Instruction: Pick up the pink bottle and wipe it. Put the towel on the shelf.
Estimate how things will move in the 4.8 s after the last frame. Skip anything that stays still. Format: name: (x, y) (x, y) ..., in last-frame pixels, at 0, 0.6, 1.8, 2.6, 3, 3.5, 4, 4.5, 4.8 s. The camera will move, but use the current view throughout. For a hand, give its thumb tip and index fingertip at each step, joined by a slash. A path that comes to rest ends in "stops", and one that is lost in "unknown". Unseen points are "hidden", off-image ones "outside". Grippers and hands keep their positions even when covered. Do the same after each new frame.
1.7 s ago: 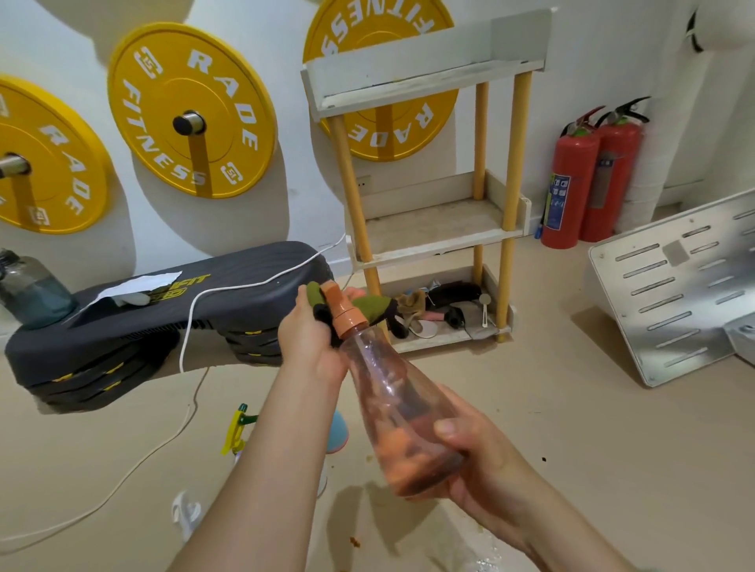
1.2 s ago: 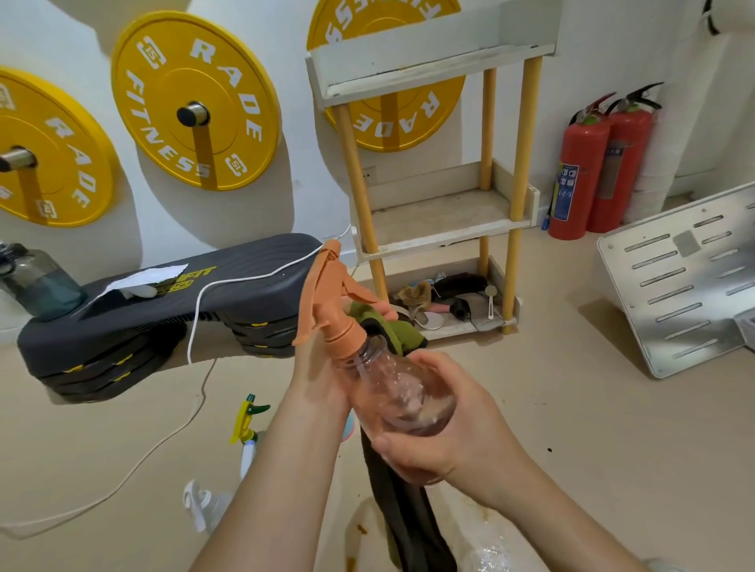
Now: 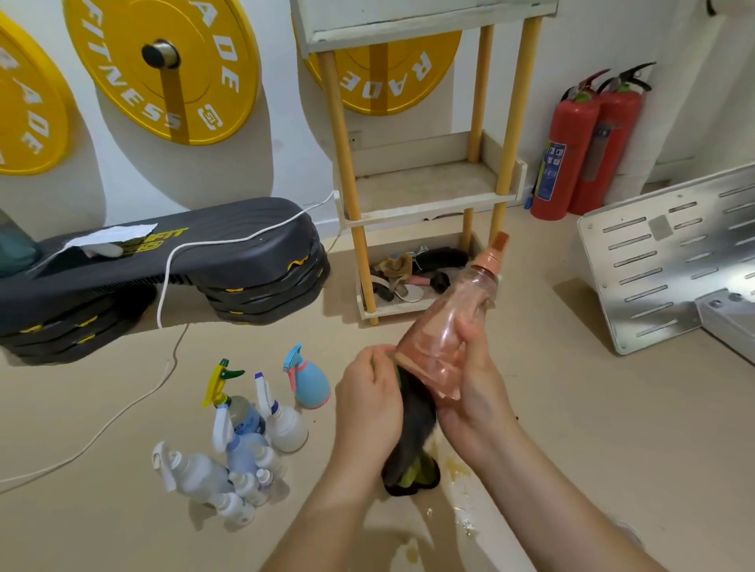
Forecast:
pink translucent spray bottle: (451, 324) (389, 384) (340, 366) stops
gray and green towel: (413, 430) (382, 495) (363, 474) (362, 528) (392, 538) (394, 465) (404, 405) (411, 450) (421, 434)
left hand: (380, 349)/(406, 361) (389, 471)/(384, 444) (354, 473)/(328, 440) (349, 565)/(321, 507) (390, 539)/(370, 503) (362, 443)/(365, 429) (349, 412)/(360, 411) (325, 399)/(322, 400) (305, 418)/(325, 391)
right hand: (450, 317)/(426, 320) (360, 397)/(381, 376) (389, 507)/(390, 471) outside/(403, 541) (427, 550)/(431, 517) (409, 434)/(398, 442) (419, 374)/(406, 325) (479, 370)/(456, 347) (520, 354)/(499, 340)

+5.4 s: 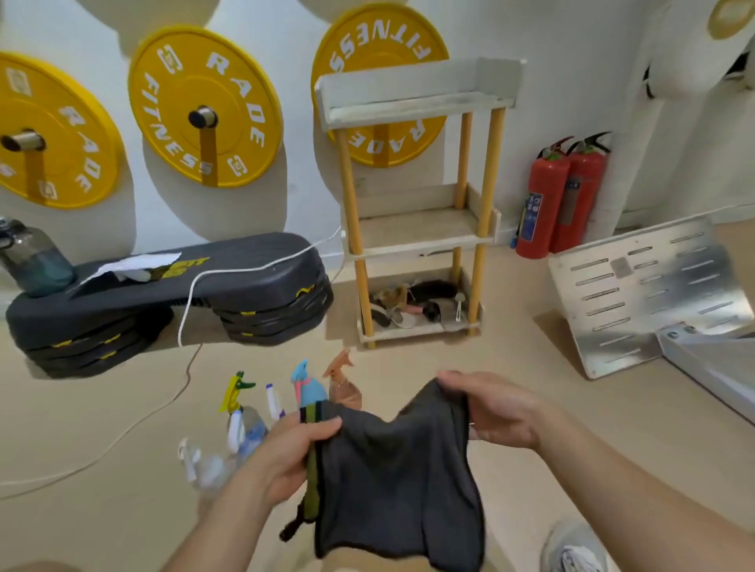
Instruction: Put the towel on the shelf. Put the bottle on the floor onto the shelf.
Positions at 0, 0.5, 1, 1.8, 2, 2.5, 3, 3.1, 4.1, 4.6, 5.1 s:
gray and green towel: (395, 478) (413, 440) (339, 291) (302, 275) (318, 255) (361, 240) (355, 231) (341, 240) stops
clear spray bottle with yellow and green head: (239, 407) (239, 407) (239, 407) (239, 407) (239, 407) (239, 407) (239, 407) (239, 407) (239, 407) (236, 398) (168, 176)
white spray bottle with dark blue collar: (275, 405) (275, 405) (275, 405) (275, 405) (275, 405) (275, 405) (275, 405) (275, 405) (275, 405) (260, 400) (195, 155)
left hand: (341, 422)/(347, 421) (352, 412)/(359, 400) (294, 250)/(293, 257) (281, 231)/(286, 200) (310, 200)/(306, 207) (338, 194)/(338, 184) (273, 230)/(283, 229) (236, 242)/(244, 242) (172, 408)/(174, 411) (225, 383)/(230, 387) (138, 121)/(122, 122)
right hand: (433, 373)/(427, 395) (463, 410)/(440, 368) (398, 234)/(395, 240) (297, 199)/(285, 191) (311, 186)/(306, 176) (321, 225)/(336, 239) (305, 224)/(317, 208) (291, 224)/(300, 211) (243, 386)/(259, 385) (251, 384)/(259, 386) (191, 115)/(187, 121)

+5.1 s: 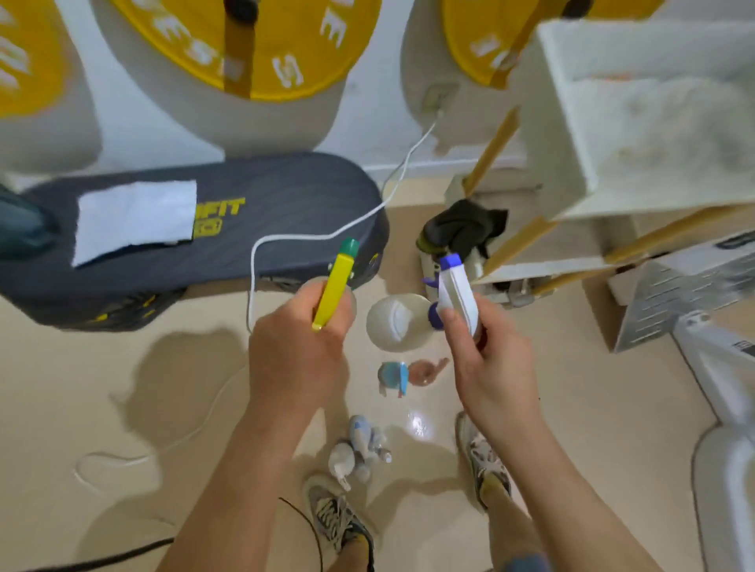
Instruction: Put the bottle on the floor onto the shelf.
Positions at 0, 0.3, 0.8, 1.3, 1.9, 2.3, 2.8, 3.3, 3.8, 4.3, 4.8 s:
pink translucent spray bottle: (426, 372) (426, 372) (426, 372) (426, 372) (426, 372) (426, 372) (428, 368) (529, 258) outside (681, 39) (681, 42)
blue spray bottle with pink trigger: (393, 376) (393, 376) (393, 376) (393, 376) (393, 376) (393, 376) (395, 348) (478, 268) outside (613, 46) (608, 41)
clear spray bottle with yellow and green head: (335, 292) (530, 116) outside (750, 73) hidden hidden hidden (717, 78) stops
white spray bottle with dark blue collar: (415, 318) (663, 153) outside outside hidden hidden hidden hidden outside stops
left hand: (343, 291)/(340, 325) outside/(701, 63) outside outside (588, 394)/(578, 376) (438, 387)/(426, 375) (396, 361)/(388, 354) (525, 262)/(539, 255) outside outside (548, 231)/(532, 216)
right hand: (449, 309)/(433, 304) outside outside outside (611, 336)/(571, 326) (474, 372)/(440, 354) (431, 366)/(424, 369) (582, 244)/(554, 240) outside outside (736, 63)/(683, 73)

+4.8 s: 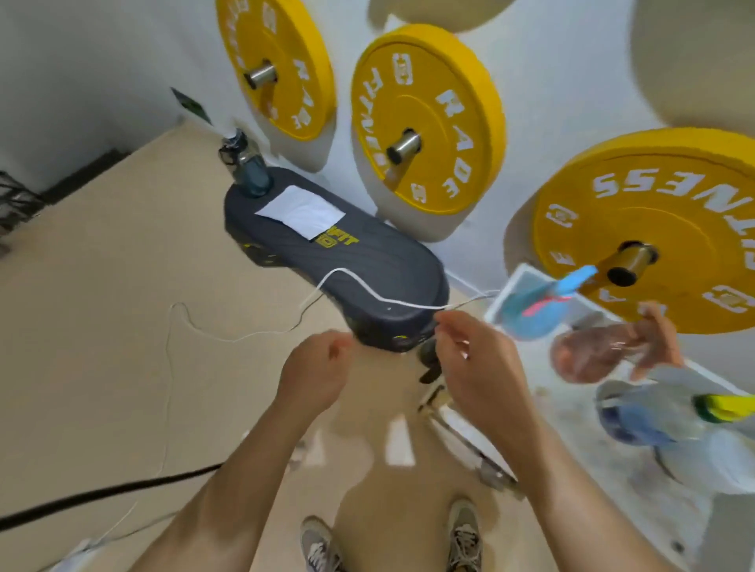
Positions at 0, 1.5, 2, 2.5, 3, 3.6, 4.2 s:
pale blue spray bottle with white head: hidden (280, 400) (407, 367) (588, 444) (583, 416) stops
frosted white spray bottle: hidden (230, 417) (330, 353) (531, 391) (553, 362) (554, 369) (554, 369)
left hand: (340, 351)/(352, 342) (223, 414)/(217, 407) (305, 348)/(311, 330) (569, 405)/(555, 351) (593, 365)/(571, 331) (254, 409)/(267, 393) (218, 459)/(226, 451)
right hand: (441, 336)/(430, 324) (269, 407)/(272, 394) (388, 377)/(389, 376) (651, 473)/(651, 456) (607, 445)/(644, 419) (335, 441)/(318, 431) (280, 438)/(278, 437)

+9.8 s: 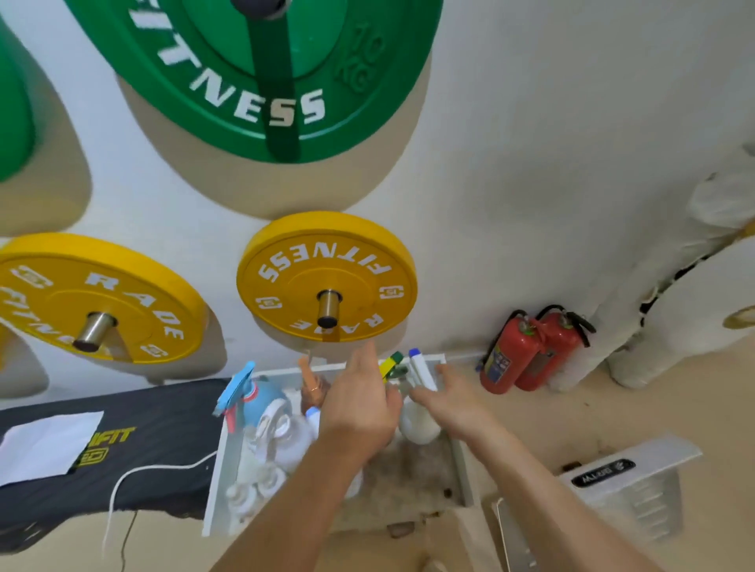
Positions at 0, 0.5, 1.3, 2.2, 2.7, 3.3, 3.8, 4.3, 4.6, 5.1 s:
pink translucent spray bottle: (313, 387) (313, 387) (313, 387) (327, 389) (338, 384) (341, 387) (355, 432) (374, 449) (373, 444) (432, 422)
clear spray bottle with yellow and green head: (390, 370) (388, 391) (390, 364) (378, 362) stops
white spray bottle with dark blue collar: (420, 410) (425, 380) (422, 359) (421, 371) stops
pale blue spray bottle with white head: (321, 430) (321, 430) (321, 430) (327, 440) (369, 421) (378, 423) (391, 419) (331, 393) (330, 394) (336, 389)
left hand: (387, 381)/(373, 339) (379, 354)/(370, 370) (385, 333)/(385, 351) (310, 374)/(321, 373) (333, 350)/(326, 359) (338, 368)/(326, 372) (355, 418)/(350, 442) (370, 444)/(367, 458) (369, 438)/(362, 449) (431, 402)/(429, 400)
right hand: (412, 388)/(428, 373) (429, 345)/(438, 354) (417, 349)/(425, 355) (320, 447)/(326, 419) (365, 414)/(367, 403) (369, 403)/(380, 411) (374, 399)/(374, 390) (324, 370)/(340, 363) (309, 373)/(322, 356) (455, 382)/(438, 379)

